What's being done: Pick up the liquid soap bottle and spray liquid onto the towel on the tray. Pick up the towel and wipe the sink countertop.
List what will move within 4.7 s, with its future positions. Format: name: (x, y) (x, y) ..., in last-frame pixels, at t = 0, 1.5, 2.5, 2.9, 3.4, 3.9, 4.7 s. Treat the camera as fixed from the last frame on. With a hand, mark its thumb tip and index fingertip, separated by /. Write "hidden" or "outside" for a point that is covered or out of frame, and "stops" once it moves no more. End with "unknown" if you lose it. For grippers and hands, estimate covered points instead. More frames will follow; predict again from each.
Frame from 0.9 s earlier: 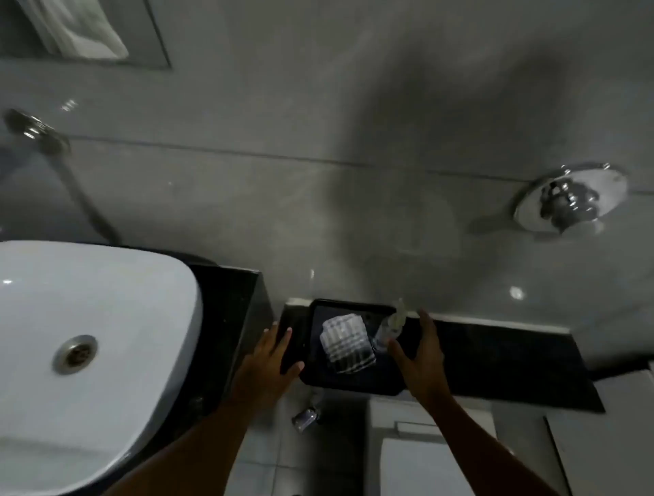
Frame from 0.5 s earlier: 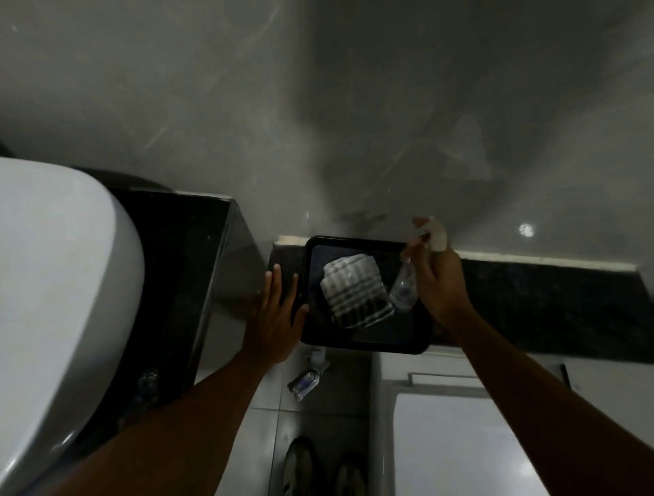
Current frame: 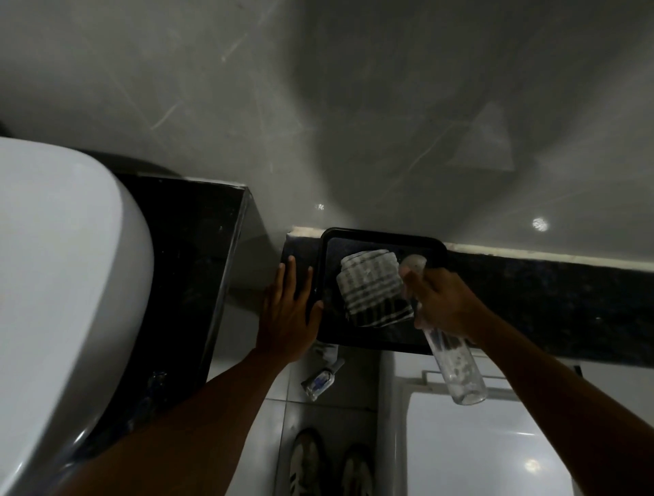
clear spray bottle: (445, 337) (452, 275) (448, 271) stops
checkered towel: (373, 287) (373, 287) (378, 290) (334, 295) (179, 345) (143, 455) (192, 333)
left hand: (319, 301)/(307, 267) (328, 305)/(307, 266) (369, 326)/(363, 297) (310, 382)/(304, 325) outside outside outside
right hand: (404, 266)/(404, 292) (443, 277)/(451, 266) (365, 300)/(377, 284) (326, 309)/(316, 301) (101, 418)/(156, 332) outside/(116, 444) (135, 377)/(162, 320)

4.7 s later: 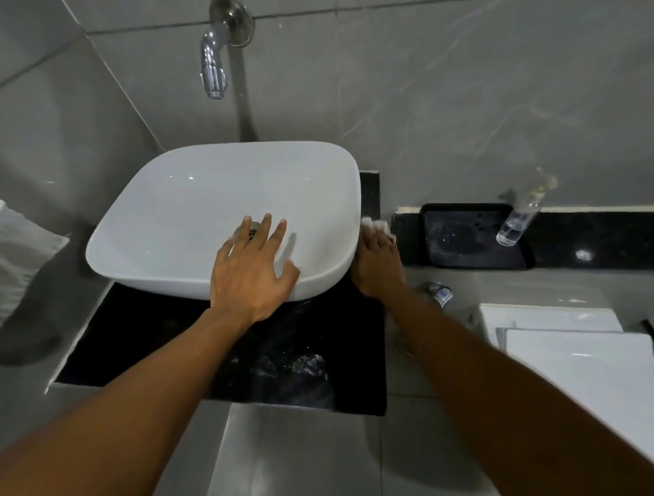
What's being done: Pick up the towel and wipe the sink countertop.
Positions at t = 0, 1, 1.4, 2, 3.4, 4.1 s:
checkered towel: (375, 237) (346, 345) (293, 336) (117, 346) (314, 354) (148, 348)
left hand: (291, 260)/(280, 220) (394, 366)/(367, 321) (324, 362)/(316, 323) (153, 343)/(137, 317) (339, 388)/(337, 339) (187, 328)/(152, 320)
right hand: (355, 253)/(363, 225) (292, 207)/(336, 183) (297, 213)/(339, 178) (288, 214)/(332, 182) (299, 215)/(339, 187) (297, 209)/(340, 186)

